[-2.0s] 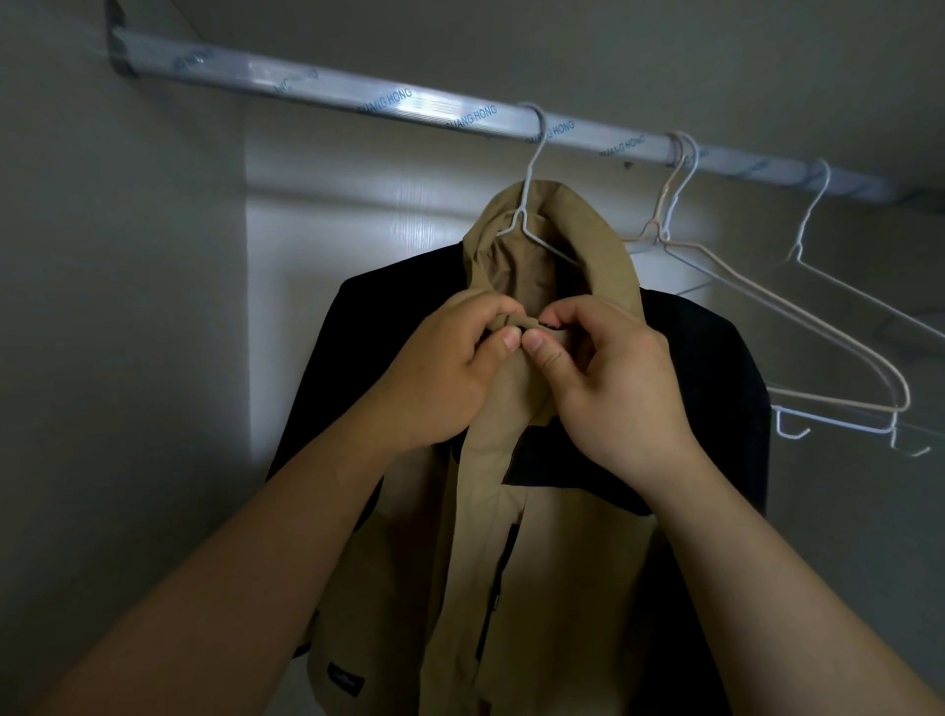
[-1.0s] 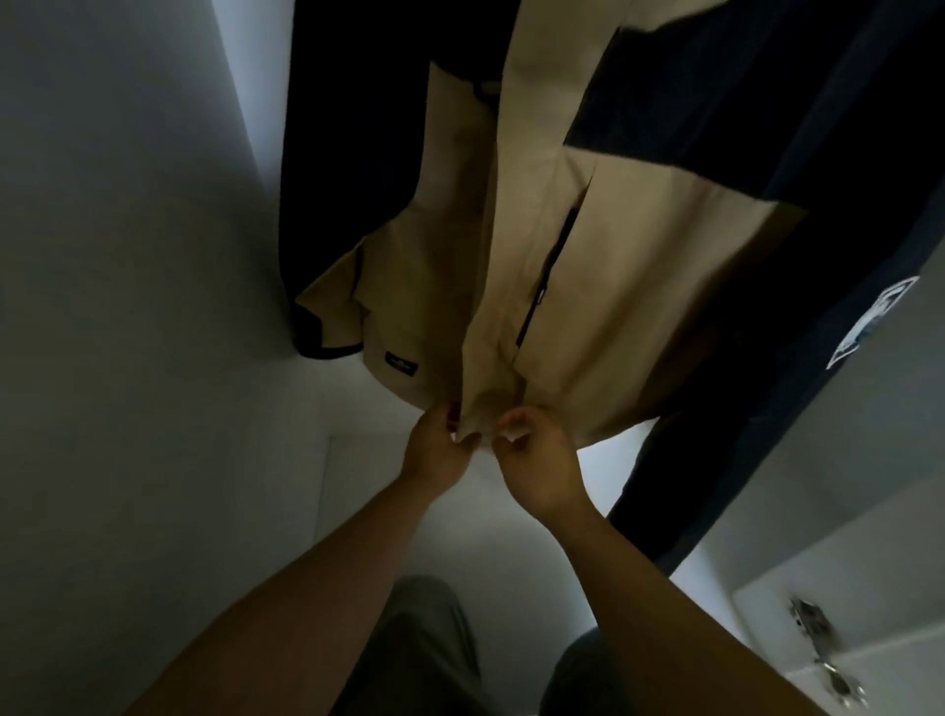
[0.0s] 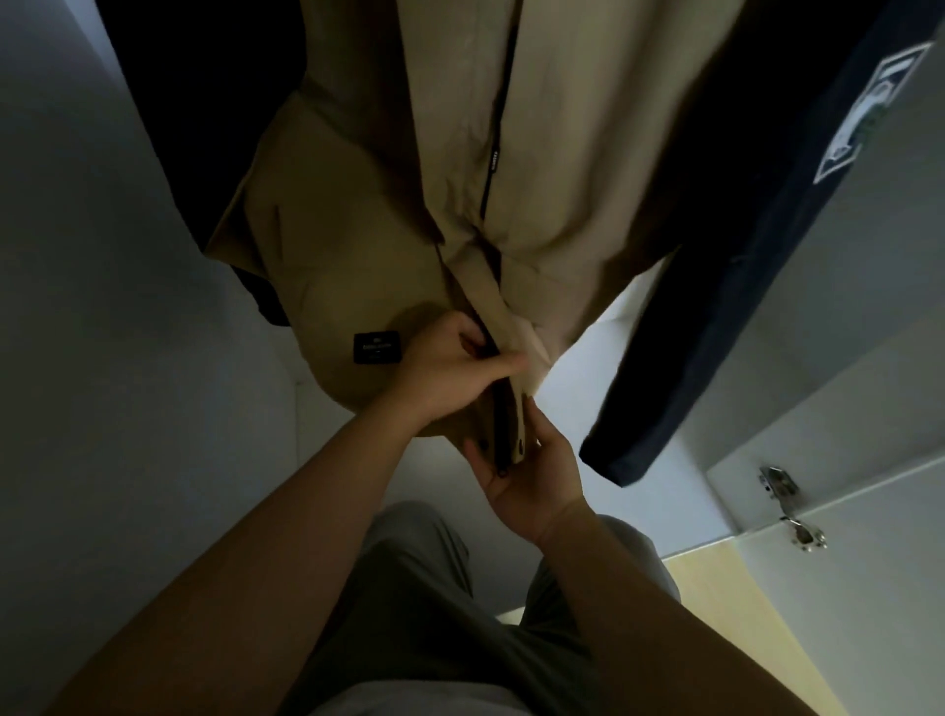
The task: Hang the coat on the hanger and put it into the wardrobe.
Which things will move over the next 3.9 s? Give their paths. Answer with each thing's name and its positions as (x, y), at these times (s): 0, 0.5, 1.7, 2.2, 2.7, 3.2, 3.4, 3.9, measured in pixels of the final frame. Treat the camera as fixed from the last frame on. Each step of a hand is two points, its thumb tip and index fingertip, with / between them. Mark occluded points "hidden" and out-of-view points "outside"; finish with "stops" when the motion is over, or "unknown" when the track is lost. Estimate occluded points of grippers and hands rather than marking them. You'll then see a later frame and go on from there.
tan and black jacket: (480, 118) (458, 112) (461, 112) outside outside outside outside outside
left hand: (530, 352)/(496, 347) (505, 372)/(493, 365) (475, 379)/(464, 371) (432, 203)/(413, 179) unknown
right hand: (515, 400)/(477, 400) (484, 409)/(467, 397) (463, 442)/(469, 431) (521, 195)/(517, 206) unknown

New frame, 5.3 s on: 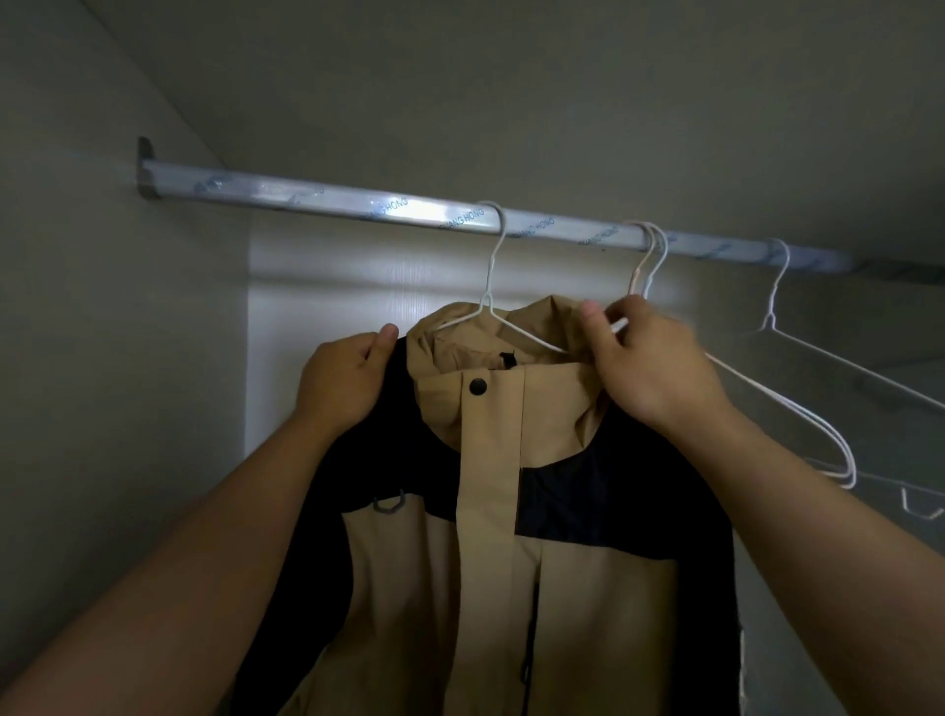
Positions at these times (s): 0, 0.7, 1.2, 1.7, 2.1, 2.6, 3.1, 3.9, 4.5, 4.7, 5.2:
tan and black jacket: (502, 546) (519, 547) (512, 548) (509, 538) (501, 543) (434, 571) (313, 621) (322, 469) stops
white wire hanger: (487, 312) (490, 316) (492, 313) (494, 311) (488, 311) (435, 308) (287, 286) (319, 301) (319, 301) (319, 301) hidden
pink wire hanger: (635, 291) (635, 291) (635, 291) (635, 291) (635, 291) (635, 291) (635, 291) (671, 386) (631, 333) (621, 348) (670, 521)
left hand: (389, 325)/(380, 375) (343, 321)/(337, 379) (342, 394)/(342, 386) (344, 364)/(366, 364) (379, 322)/(377, 370) (437, 286)/(433, 271) (285, 271)/(285, 277) (691, 299)/(657, 353) (645, 259)/(650, 296) (658, 280)/(652, 319) (769, 409)/(818, 481)
right hand: (587, 301)/(599, 319) (653, 360)/(679, 383) (662, 359)/(696, 395) (630, 381)/(664, 384) (601, 361)/(616, 379) (462, 390)/(454, 404) (279, 377)/(283, 391) (771, 397)/(783, 403) (777, 332)/(733, 368) (775, 375)/(772, 424) outside

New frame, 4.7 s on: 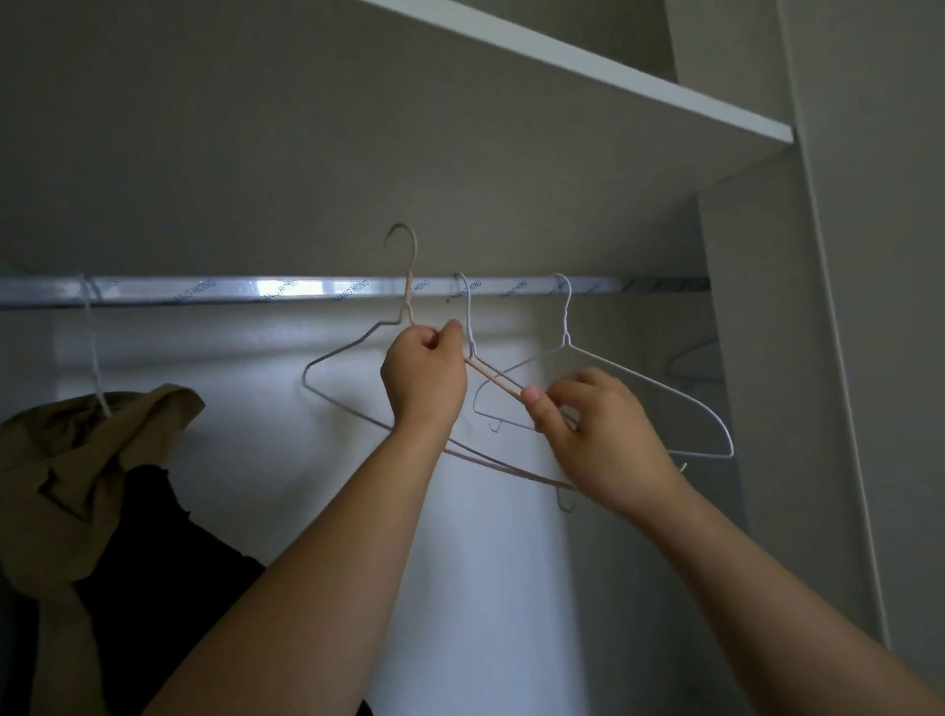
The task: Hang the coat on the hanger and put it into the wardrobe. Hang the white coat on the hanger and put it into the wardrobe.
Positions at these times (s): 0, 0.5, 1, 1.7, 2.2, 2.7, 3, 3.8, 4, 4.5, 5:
pink wire hanger: (421, 387) (452, 523) (756, 408) hidden hidden hidden hidden hidden hidden hidden hidden
left hand: (450, 324)/(450, 357) (529, 416)/(557, 465) (921, 367)/outside unknown
right hand: (529, 389)/(539, 426) (690, 512)/(705, 554) outside unknown

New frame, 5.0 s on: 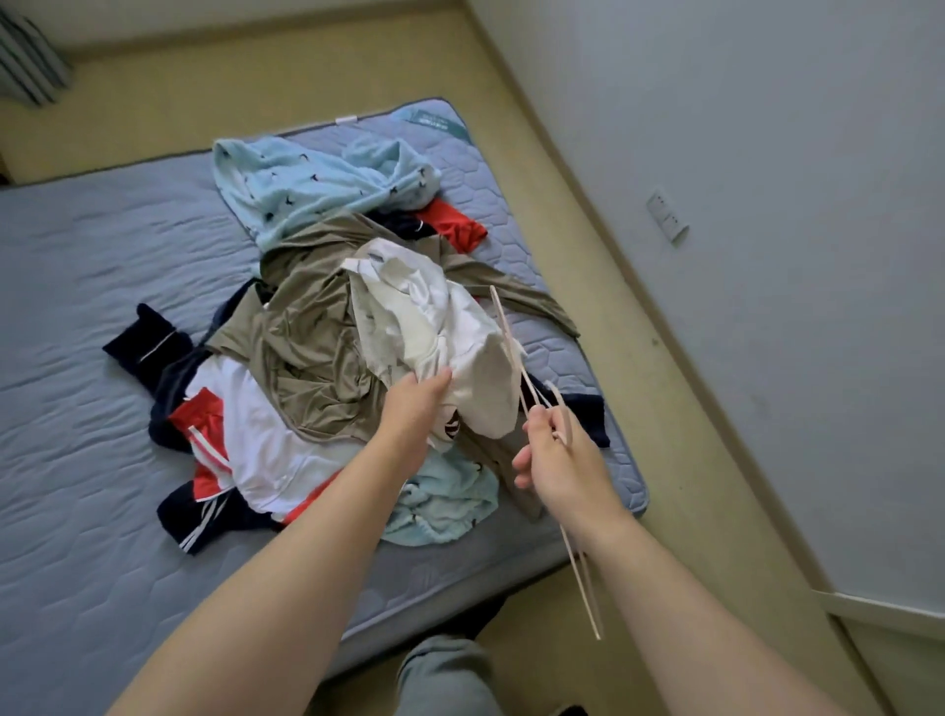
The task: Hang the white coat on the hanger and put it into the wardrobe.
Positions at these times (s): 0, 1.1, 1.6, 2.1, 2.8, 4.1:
pink wire hanger: (549, 450) outside outside outside (929, 503) outside
white jacket with dark lettering: (436, 340) (634, 454) (624, 466) (647, 464) (615, 488) (655, 469)
left hand: (450, 367)/(446, 367) outside (631, 444)/(604, 395) (583, 332)/(604, 333) outside (844, 336)/(801, 322)
right hand: (536, 405)/(524, 432) (837, 414)/outside outside outside (858, 484)/(910, 449) outside

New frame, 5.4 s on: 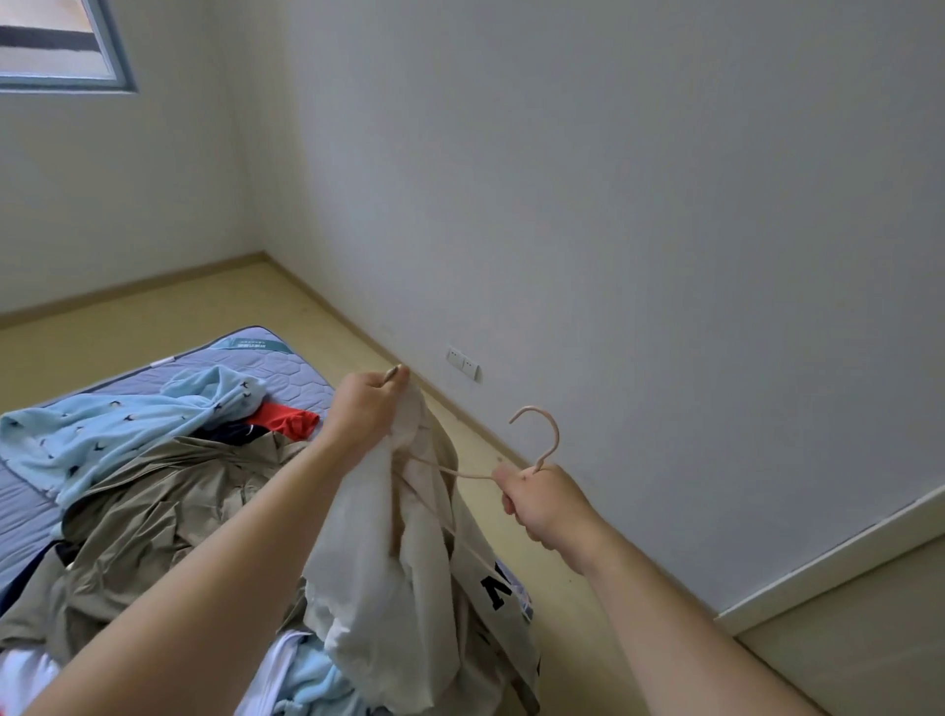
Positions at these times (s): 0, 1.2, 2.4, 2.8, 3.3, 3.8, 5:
pink wire hanger: (495, 509) (589, 448) (545, 414) (541, 358) (647, 395) outside hidden
white jacket with dark lettering: (406, 561) (538, 511) (532, 499) (517, 450) (623, 508) (896, 575) hidden
left hand: (404, 368)/(397, 403) (560, 378)/(582, 352) (577, 368)/(501, 366) (578, 307)/(504, 335) (687, 354)/(608, 385) outside/(919, 482) unknown
right hand: (499, 466)/(510, 507) (605, 388)/(610, 418) (665, 473)/(650, 472) (704, 351)/(714, 373) (711, 368)/(711, 390) outside unknown

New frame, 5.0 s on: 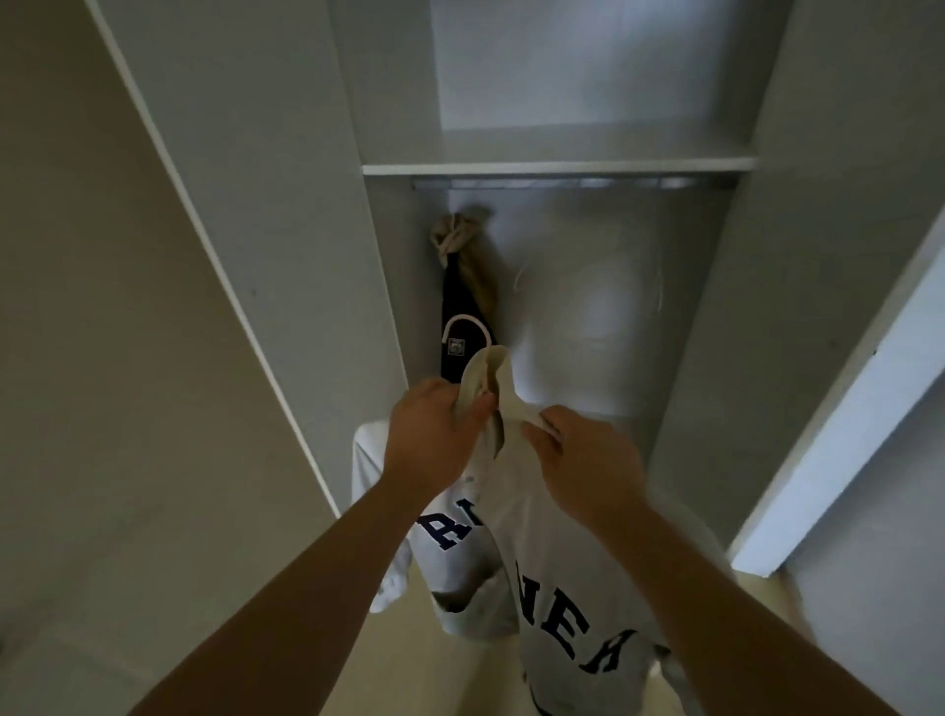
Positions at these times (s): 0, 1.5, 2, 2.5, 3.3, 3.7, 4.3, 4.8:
pink wire hanger: (487, 406) (556, 279) (562, 269) (577, 266) (572, 236) (572, 228) stops
white wire hanger: (524, 281) (524, 281) (533, 169) (593, 201) (616, 226) stops
white jacket with dark lettering: (517, 546) (545, 319) (541, 306) (546, 306) (551, 299) (546, 278) (547, 298) (544, 298)
left hand: (487, 388)/(464, 427) (559, 254)/(553, 264) (593, 216)/(579, 209) (629, 226)/(637, 219) (551, 233)/(552, 242) (549, 232)/(539, 236) (543, 256)/(537, 262) (541, 262)/(543, 258)
right hand: (528, 421)/(545, 442) (573, 284)/(579, 296) (574, 273)/(582, 293) (582, 274)/(589, 294) (576, 238)/(581, 252) (575, 209)/(582, 223) (576, 231)/(578, 243) (576, 235)/(582, 245)

